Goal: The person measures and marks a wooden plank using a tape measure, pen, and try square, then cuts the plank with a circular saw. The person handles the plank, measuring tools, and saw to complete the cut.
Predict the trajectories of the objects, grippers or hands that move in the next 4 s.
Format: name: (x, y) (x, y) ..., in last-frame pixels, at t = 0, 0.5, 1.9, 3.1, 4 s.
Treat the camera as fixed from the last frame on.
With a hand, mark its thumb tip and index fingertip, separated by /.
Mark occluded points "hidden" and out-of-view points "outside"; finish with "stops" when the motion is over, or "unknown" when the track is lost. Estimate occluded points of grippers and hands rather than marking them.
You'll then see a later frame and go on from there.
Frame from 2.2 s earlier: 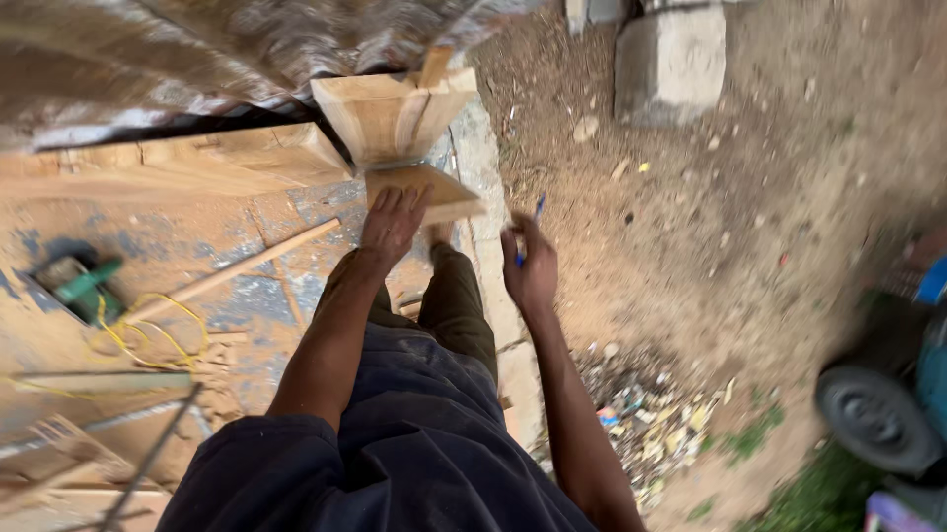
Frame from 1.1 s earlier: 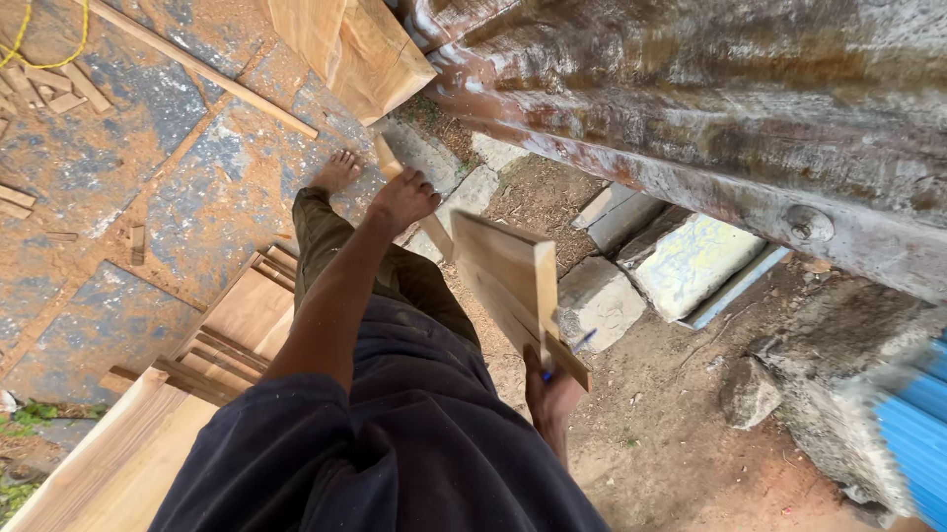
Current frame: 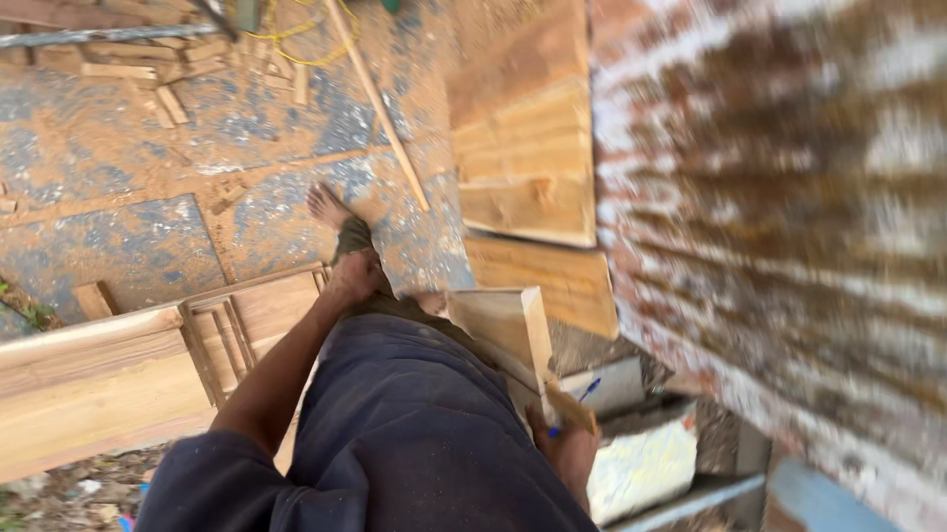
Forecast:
wide two-tone wooden plank with protruding tenon: (503, 337) (369, 78) outside outside outside
blue ballpoint pen: (574, 406) (434, 49) outside (101, 81) (100, 91)
left hand: (381, 262)/(380, 250) (302, 21)/(340, 24) outside outside outside
right hand: (529, 406)/(554, 394) (448, 120)/(390, 58) outside (68, 66)/(76, 84) (68, 72)/(80, 86)

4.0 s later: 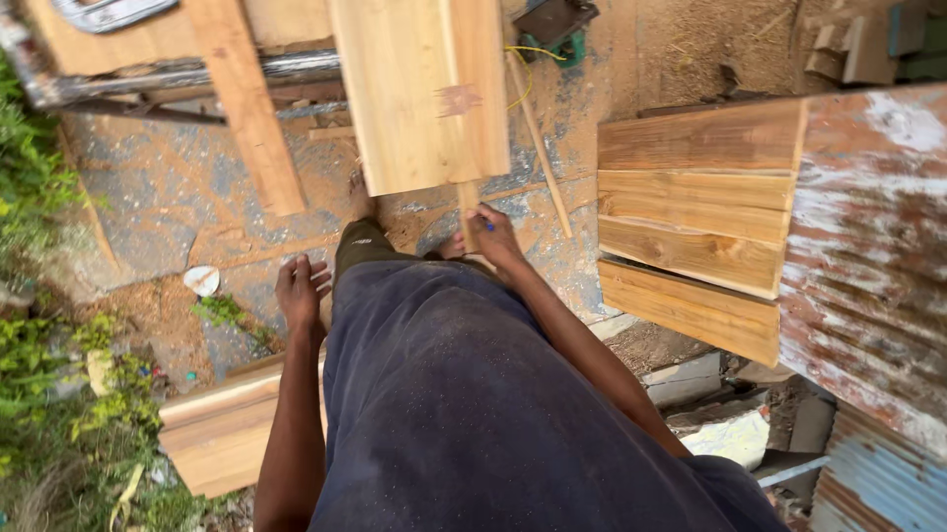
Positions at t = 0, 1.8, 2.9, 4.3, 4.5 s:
wide two-tone wooden plank with protruding tenon: (422, 81) (421, 109) stops
blue ballpoint pen: (484, 225) outside (579, 105) (589, 108) (593, 105)
left hand: (300, 260)/(305, 259) (548, 221)/(538, 229) (371, 139)/(370, 150) (340, 144)/(342, 155) (339, 146)/(342, 157)
right hand: (469, 215)/(462, 218) outside (546, 123)/(563, 117) (534, 127)/(557, 119) (536, 125)/(559, 113)

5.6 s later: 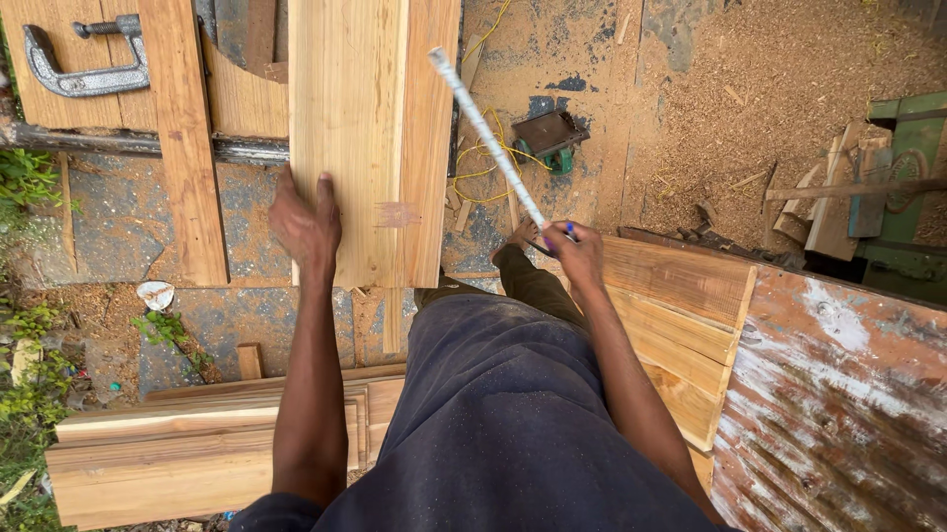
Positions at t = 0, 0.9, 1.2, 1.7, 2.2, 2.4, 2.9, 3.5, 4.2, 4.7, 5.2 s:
wide two-tone wooden plank with protruding tenon: (373, 126) (368, 136) (362, 157) (373, 170) (384, 163) (383, 160) (379, 163) (371, 184) (361, 234) (370, 219) (365, 162)
blue ballpoint pen: (570, 232) (652, 308) (672, 327) (672, 286) (649, 317) (646, 311) (634, 323) (649, 339) (654, 360) (571, 382) (485, 327)
purple tape measure: (556, 236) (644, 314) (666, 333) (665, 300) (647, 324) (639, 322) (626, 334) (635, 356) (641, 379) (562, 399) (477, 352)
left hand: (326, 177)/(283, 168) (447, 194)/(419, 147) (443, 178)/(414, 146) (458, 211)/(448, 192) (338, 221)/(280, 223) (322, 231)/(294, 222) (316, 230)/(293, 224) (359, 297)/(326, 305) (389, 303)/(390, 310) (385, 343)/(393, 355) (253, 315)/(253, 316)
right hand: (544, 229)/(544, 233) (625, 355)/(626, 365) (654, 320)/(653, 329) (656, 282)/(657, 293) (639, 315)/(632, 320) (632, 310)/(632, 320) (617, 321)/(622, 333) (633, 330)/(627, 336) (640, 355)/(634, 368) (554, 377)/(559, 395) (465, 324)/(466, 327)

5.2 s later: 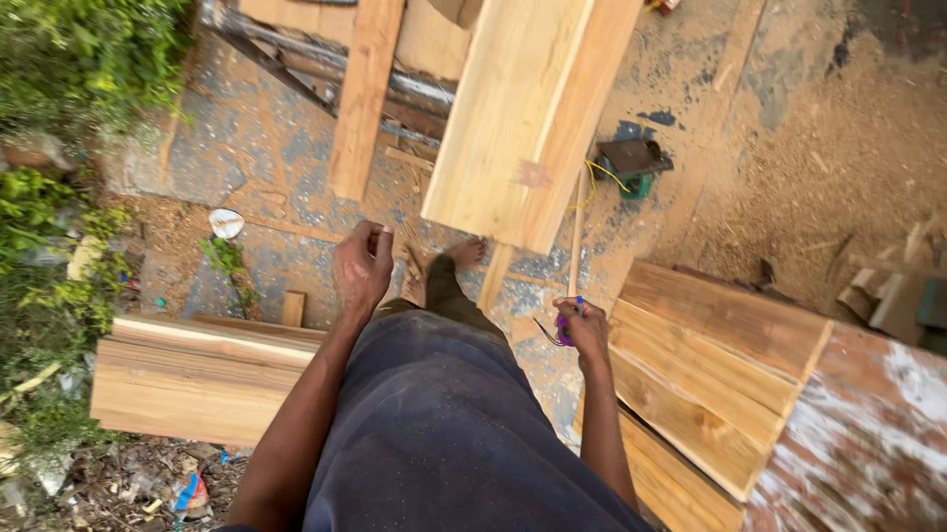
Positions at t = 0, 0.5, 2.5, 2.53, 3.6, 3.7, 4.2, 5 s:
wide two-tone wooden plank with protruding tenon: (533, 111) (538, 48) (500, 107) (496, 108) (462, 28) (463, 18) outside outside
blue ballpoint pen: (579, 306) (518, 251) (411, 235) (414, 239) (392, 208) (394, 198) (399, 203) (390, 198)
long narrow reddish wooden plank: (365, 92) outside outside stops
purple tape measure: (565, 328) (496, 261) (403, 215) (400, 218) hidden hidden hidden hidden
left hand: (388, 231)/(382, 234) (293, 91)/(303, 130) outside outside outside outside outside outside
right hand: (560, 299)/(558, 302) (497, 237)/(493, 247) (441, 228)/(432, 220) (443, 227)/(433, 219) (405, 196)/(383, 201) (410, 186)/(390, 193) (418, 190)/(385, 193) (406, 187)/(371, 186)

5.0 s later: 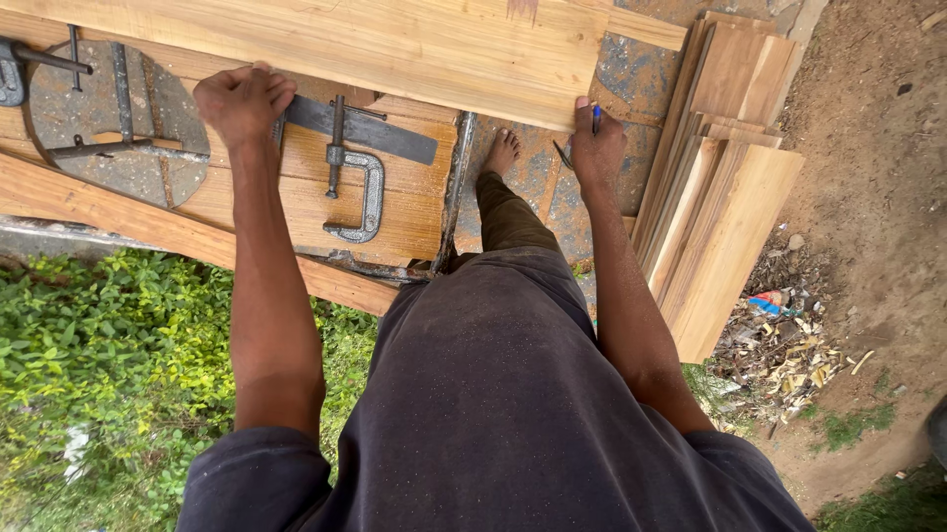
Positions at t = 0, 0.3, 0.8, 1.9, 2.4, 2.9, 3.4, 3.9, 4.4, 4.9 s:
blue ballpoint pen: (596, 118) (539, 165) (523, 195) (582, 196) (541, 194) (591, 206) (647, 169) (712, 37) outside outside
purple tape measure: hidden (523, 197) (336, 196) (252, 197) stops
dark metal try square: (343, 123) (343, 123) (343, 123) (213, 121) (198, 122) (87, 161) (565, 1) (576, 1) outside outside
silver metal C-clamp: (367, 182) (367, 182) (367, 182) (367, 182) (292, 174) (309, 173) stops
left hand: (260, 65)/(269, 68) (405, 179)/(414, 165) (339, 202)/(311, 186) (173, 163)/(92, 140) (154, 184)/(159, 194) (43, 167)/(86, 166) outside outside outside outside
right hand: (584, 100)/(581, 140) (517, 161)/(508, 171) (502, 190)/(490, 188) (562, 187)/(551, 188) (521, 190)/(513, 191) (574, 196)/(565, 197) (634, 150)/(624, 164) (759, 8)/(685, 38) outside outside

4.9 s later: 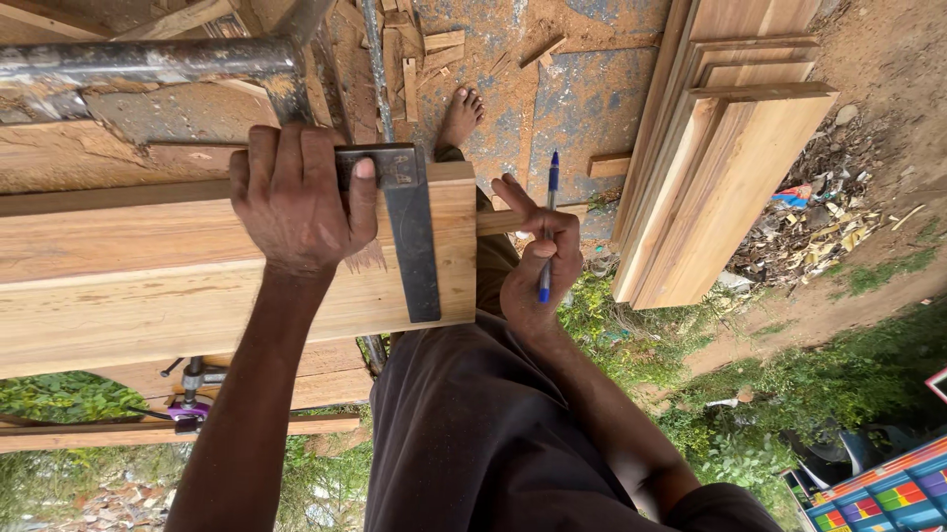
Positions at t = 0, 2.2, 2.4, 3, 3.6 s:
blue ballpoint pen: (549, 226) (558, 308) (543, 290) (517, 248) (506, 266)
dark metal try square: (410, 210) (451, 226) stops
left hand: (365, 159)/(333, 151) (390, 165)/(356, 175) (397, 170)/(369, 160) (396, 166)/(369, 153) (395, 170)/(366, 171)
right hand: (538, 243)/(525, 225) (562, 315)/(551, 264) (530, 276)/(532, 239) (496, 236)/(502, 203) (484, 251)/(491, 220)

